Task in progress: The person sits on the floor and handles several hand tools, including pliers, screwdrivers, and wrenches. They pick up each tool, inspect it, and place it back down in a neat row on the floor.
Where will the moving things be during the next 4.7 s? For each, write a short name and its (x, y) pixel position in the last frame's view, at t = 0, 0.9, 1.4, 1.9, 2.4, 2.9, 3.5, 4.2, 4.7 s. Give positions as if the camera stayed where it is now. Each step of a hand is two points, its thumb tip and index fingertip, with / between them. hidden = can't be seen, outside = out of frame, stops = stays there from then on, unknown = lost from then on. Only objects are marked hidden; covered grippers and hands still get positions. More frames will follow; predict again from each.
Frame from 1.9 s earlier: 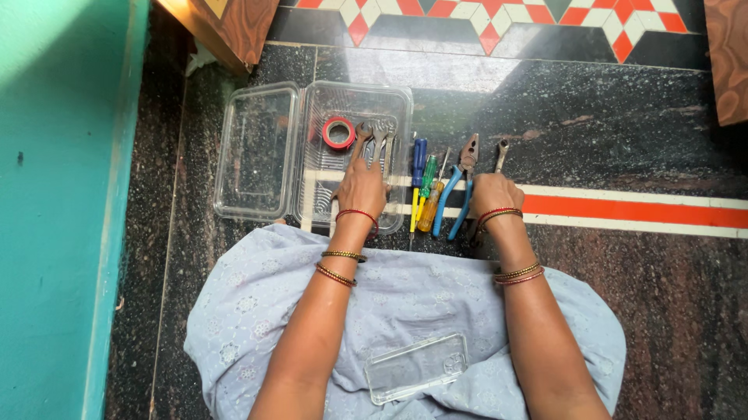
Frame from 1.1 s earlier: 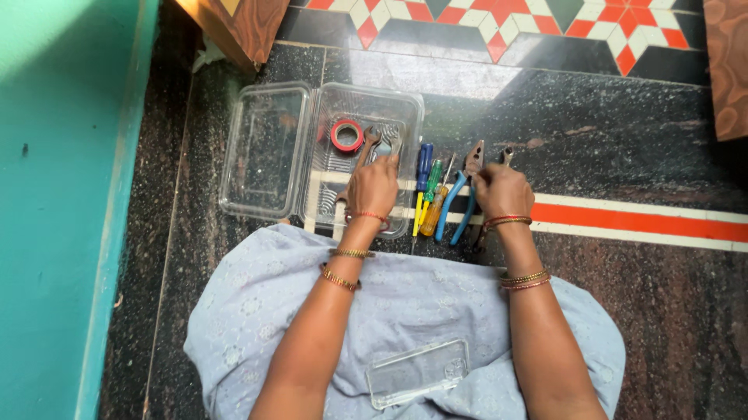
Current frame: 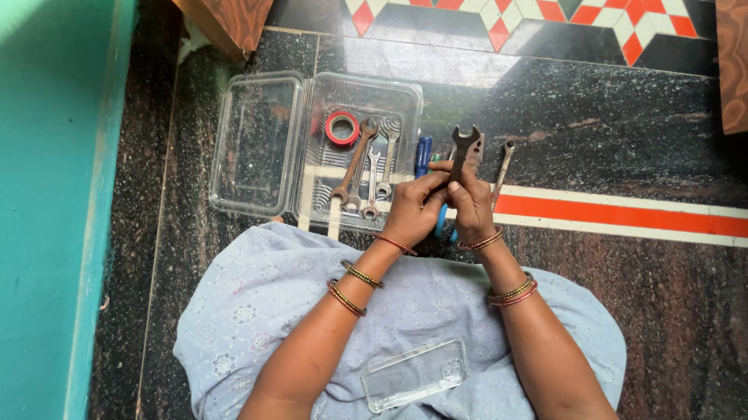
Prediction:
dark open-end wrench: (459, 161) (465, 165) (465, 165) (463, 164) (464, 164) (464, 163) (462, 163) (457, 157) (459, 146)
right hand: (454, 183)/(436, 164) (458, 184)/(442, 170) (457, 182)/(442, 170) (457, 184)/(443, 172) (457, 183)/(443, 171) (456, 182)/(441, 172) (455, 179)/(443, 165) (452, 173)/(441, 163) (469, 160)/(456, 157)

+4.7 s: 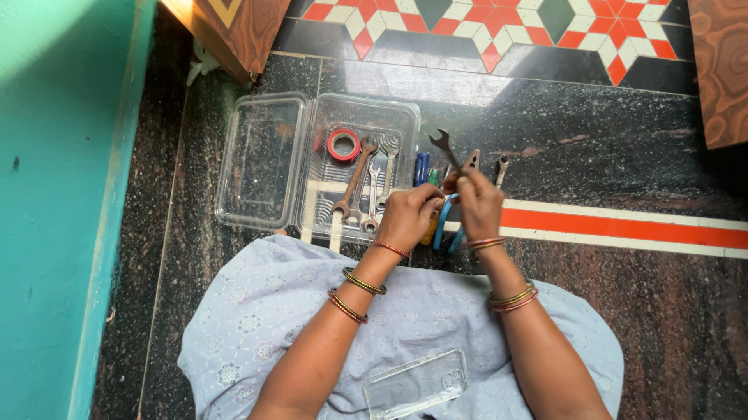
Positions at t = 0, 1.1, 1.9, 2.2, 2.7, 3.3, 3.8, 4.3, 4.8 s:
dark open-end wrench: (453, 161) (489, 190) (492, 178) stops
small shiny silver wrench: (373, 197) (371, 188) (443, 191) (467, 185) (462, 174) stops
left hand: (439, 197)/(440, 194) (372, 205)/(366, 204) (445, 192)/(440, 193) (448, 211)/(445, 208) (448, 202)/(454, 198) stops
right hand: (463, 175)/(451, 172) (467, 190)/(479, 204) (456, 173)/(444, 173) (471, 171)/(457, 178) (450, 184)/(444, 184) stops

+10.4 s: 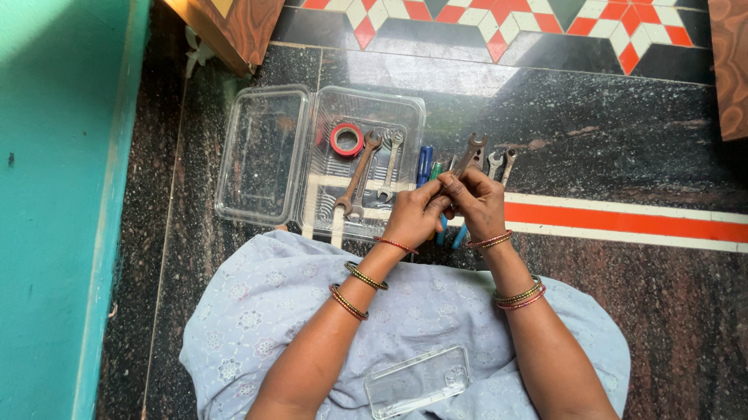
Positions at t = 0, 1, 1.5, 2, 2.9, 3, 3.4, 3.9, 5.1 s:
small shiny silver wrench: (462, 168) (477, 183) (481, 180) (478, 187) stops
dull grey open-end wrench: (390, 167) (390, 167) (390, 167) (390, 167) (392, 170) (392, 170) (392, 171) (455, 177) (456, 157)
left hand: (448, 197)/(454, 178) (444, 191)/(443, 185) (438, 186)/(437, 181) (387, 193)/(377, 184) (387, 193)/(375, 183) (387, 195)/(376, 188) (387, 181)/(382, 180) (449, 200)/(447, 196) (442, 194)/(448, 177)
right hand: (448, 176)/(446, 186) (474, 191)/(481, 199) (474, 185)/(480, 187) (479, 198)/(487, 203) (473, 195)/(486, 202) (474, 196)/(486, 202) (473, 197)/(485, 203) (454, 178)/(433, 180) (451, 183)/(437, 179)

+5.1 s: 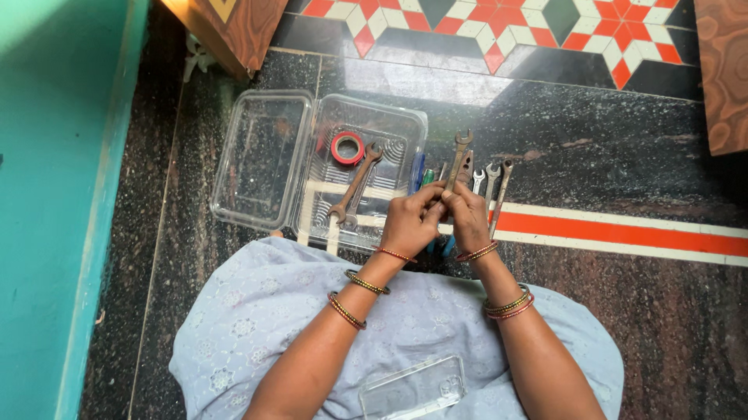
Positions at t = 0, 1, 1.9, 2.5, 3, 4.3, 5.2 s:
dull grey open-end wrench: (456, 167) (456, 169) (457, 168) (456, 174) (489, 179) (493, 213) (459, 214)
left hand: (440, 203)/(446, 186) (442, 203)/(447, 185) (441, 204)/(447, 188) (442, 207)/(445, 193) (309, 288)/(307, 273) (215, 334)/(219, 325) (450, 247)/(443, 236)
right hand: (449, 192)/(435, 188) (450, 193)/(436, 192) (450, 193)/(435, 191) (449, 193)/(436, 191) (479, 197)/(467, 185) (489, 233)/(474, 229) (453, 230)/(452, 218)

